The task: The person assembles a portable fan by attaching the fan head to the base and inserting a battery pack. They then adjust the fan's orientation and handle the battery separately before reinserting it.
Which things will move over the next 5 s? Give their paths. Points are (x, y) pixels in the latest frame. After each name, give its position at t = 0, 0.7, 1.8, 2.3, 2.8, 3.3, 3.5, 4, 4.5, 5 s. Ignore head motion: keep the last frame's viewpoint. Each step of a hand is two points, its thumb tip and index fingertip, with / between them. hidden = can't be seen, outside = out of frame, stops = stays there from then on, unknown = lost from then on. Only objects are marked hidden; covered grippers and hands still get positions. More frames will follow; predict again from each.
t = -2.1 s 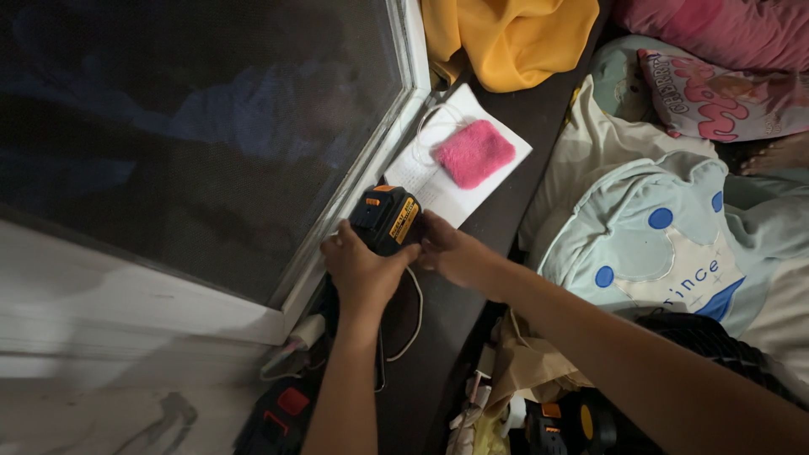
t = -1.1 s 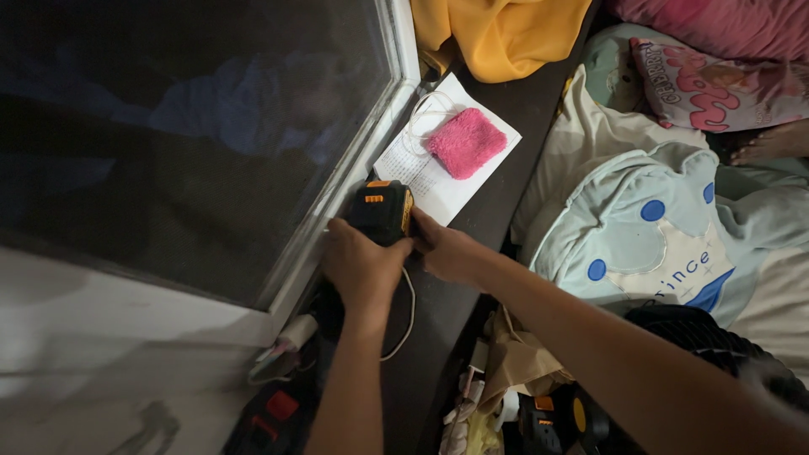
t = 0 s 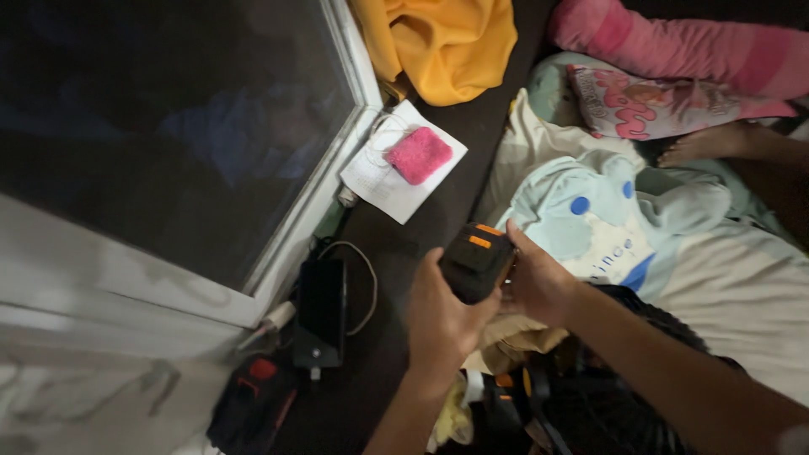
black and orange battery pack: (477, 262) (707, 409) outside outside outside outside outside outside outside outside
black and orange portable fan: (626, 392) (626, 392) (626, 392) (626, 392) (626, 392) (626, 392) (626, 392) (647, 395) (642, 388) (620, 389)
left hand: (495, 289)/(437, 247) outside/(652, 358) (718, 427)/(723, 453) (683, 441)/outside (729, 441)/outside (691, 411)/(666, 398) (690, 397)/(684, 373) (727, 443)/(730, 397) (699, 419)/(687, 389) (627, 370)/(610, 342)
right hand: (513, 220)/(471, 247) (725, 380)/(673, 359) outside/(785, 447) outside outside outside outside outside outside outside

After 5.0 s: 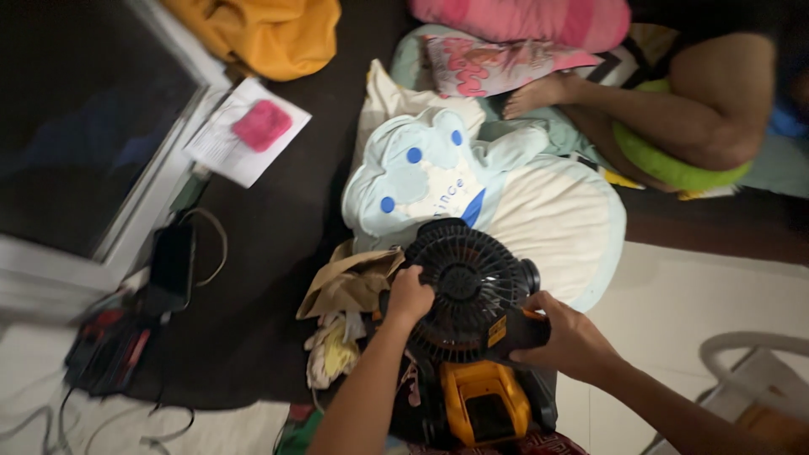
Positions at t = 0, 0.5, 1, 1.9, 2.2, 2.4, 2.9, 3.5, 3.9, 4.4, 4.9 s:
black and orange battery pack: (517, 334) (520, 347) (490, 400) (487, 422) (490, 419) (500, 431) (502, 436) (501, 427) stops
left hand: (425, 285)/(419, 266) (455, 300)/(446, 257) (453, 335)/(449, 286) (453, 363)/(443, 334) (460, 348)/(447, 321) (466, 372)/(456, 344) (478, 441)/(487, 399) (470, 453)/(473, 390) (476, 448)/(466, 388) (471, 444)/(466, 390) (451, 440)/(432, 386)
right hand: (511, 355)/(527, 307) (512, 367)/(528, 319) (490, 425)/(490, 378) (513, 453)/(490, 416) (518, 452)/(489, 409) outside/(492, 418) outside/(502, 427) outside/(507, 428) outside/(502, 433) outside/(501, 440) outside/(498, 433)

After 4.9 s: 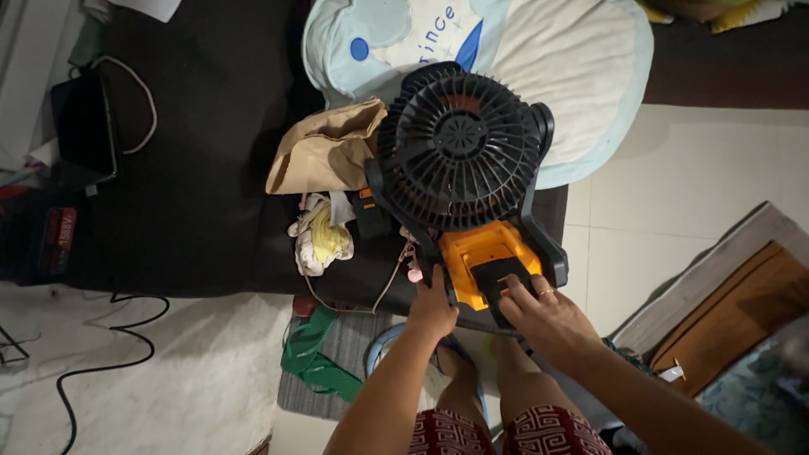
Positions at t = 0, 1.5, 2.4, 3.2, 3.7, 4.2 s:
left hand: (456, 310)/(433, 263) (441, 321)/(440, 269) (488, 293)/(494, 298) (454, 313)/(418, 280) (459, 306)/(419, 284) (458, 300)/(414, 278)
right hand: (530, 322)/(507, 295) (523, 336)/(495, 290) (522, 332)/(508, 327) (517, 323)/(511, 333) (520, 321)/(512, 331) (523, 323)/(515, 327)

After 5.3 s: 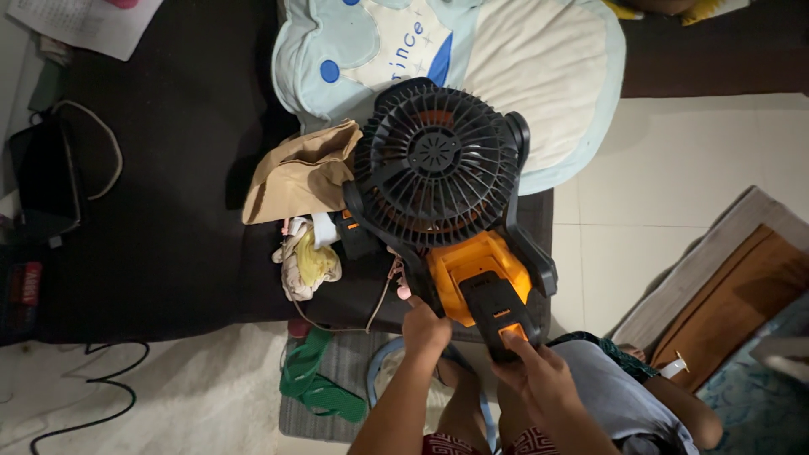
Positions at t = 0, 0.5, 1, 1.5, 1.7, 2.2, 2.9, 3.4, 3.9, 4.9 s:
black and orange battery pack: (497, 313) (506, 319) (549, 353) (493, 299) (495, 306) (483, 282) (481, 280) (483, 279) (495, 303) (503, 324)
left hand: (451, 316)/(405, 298) (443, 318)/(408, 294) (445, 320)/(406, 296) (456, 313)/(415, 299) (455, 311)/(416, 299) (453, 317)/(413, 296) (449, 320)/(417, 298) (451, 322)/(421, 301) (449, 327)/(408, 290) (468, 301)/(501, 303)
right hand: (511, 337)/(505, 340) (534, 355)/(521, 353) (573, 384)/(572, 371) (502, 315)/(500, 323) (502, 321)/(499, 333) (486, 290)/(488, 304) (482, 288)/(486, 302) (480, 277)/(489, 296) (509, 322)/(506, 324) (525, 368)/(524, 337)

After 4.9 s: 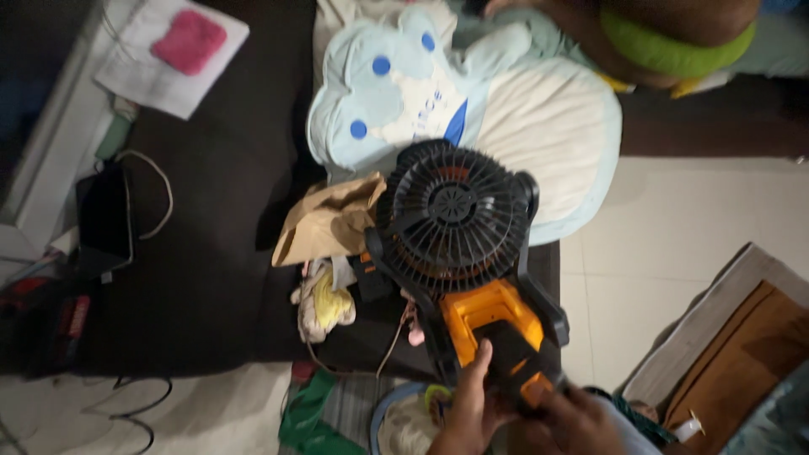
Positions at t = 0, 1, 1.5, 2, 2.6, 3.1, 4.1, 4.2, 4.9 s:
black and orange battery pack: (516, 367) (531, 364) (526, 369) (518, 372) (511, 367) (504, 374) (513, 344) (508, 344) (500, 331)
left hand: (484, 341)/(514, 346) (455, 319)/(481, 358) (473, 328)/(493, 347) (479, 328)/(503, 338) (461, 312)/(487, 310) (463, 318)/(491, 332) (454, 345)/(431, 331) (457, 353)/(433, 341) (464, 342)/(434, 322)
right hand: (537, 413)/(536, 381) (548, 366)/(546, 346) (558, 364)/(537, 363) (521, 406)/(536, 343) (533, 409)/(543, 359) (524, 419)/(541, 360) (519, 348)/(520, 376) (514, 348)/(515, 375) (498, 326)/(505, 357)

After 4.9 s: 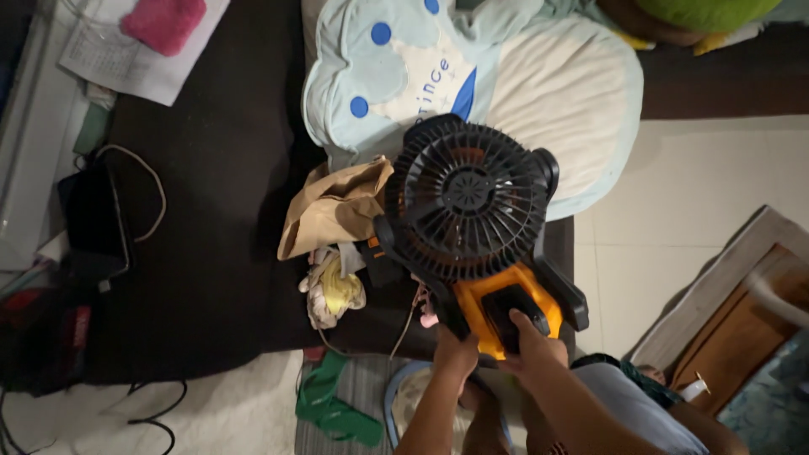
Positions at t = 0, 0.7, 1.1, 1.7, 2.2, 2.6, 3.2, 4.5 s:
black and orange battery pack: (516, 317) (512, 313) (516, 313) (518, 324) (524, 321) (509, 286) (506, 286) (511, 322)
black and orange portable fan: (474, 227) (474, 230) (480, 232) (478, 242) (484, 235) (466, 205) (465, 209) (472, 235)
left hand: (478, 329)/(445, 309) (480, 343)/(449, 338) (488, 350)/(451, 342) (470, 325)/(450, 322) (498, 236)/(485, 230) (492, 181)/(460, 154) (490, 196)/(457, 171) (466, 221)/(410, 268)
right hand: (514, 313)/(521, 343) (511, 310)/(511, 334) (512, 307)/(511, 334) (563, 293)/(552, 328) (552, 218)/(550, 251) (525, 121)/(549, 119) (463, 107)/(479, 120) (466, 127)/(490, 153)

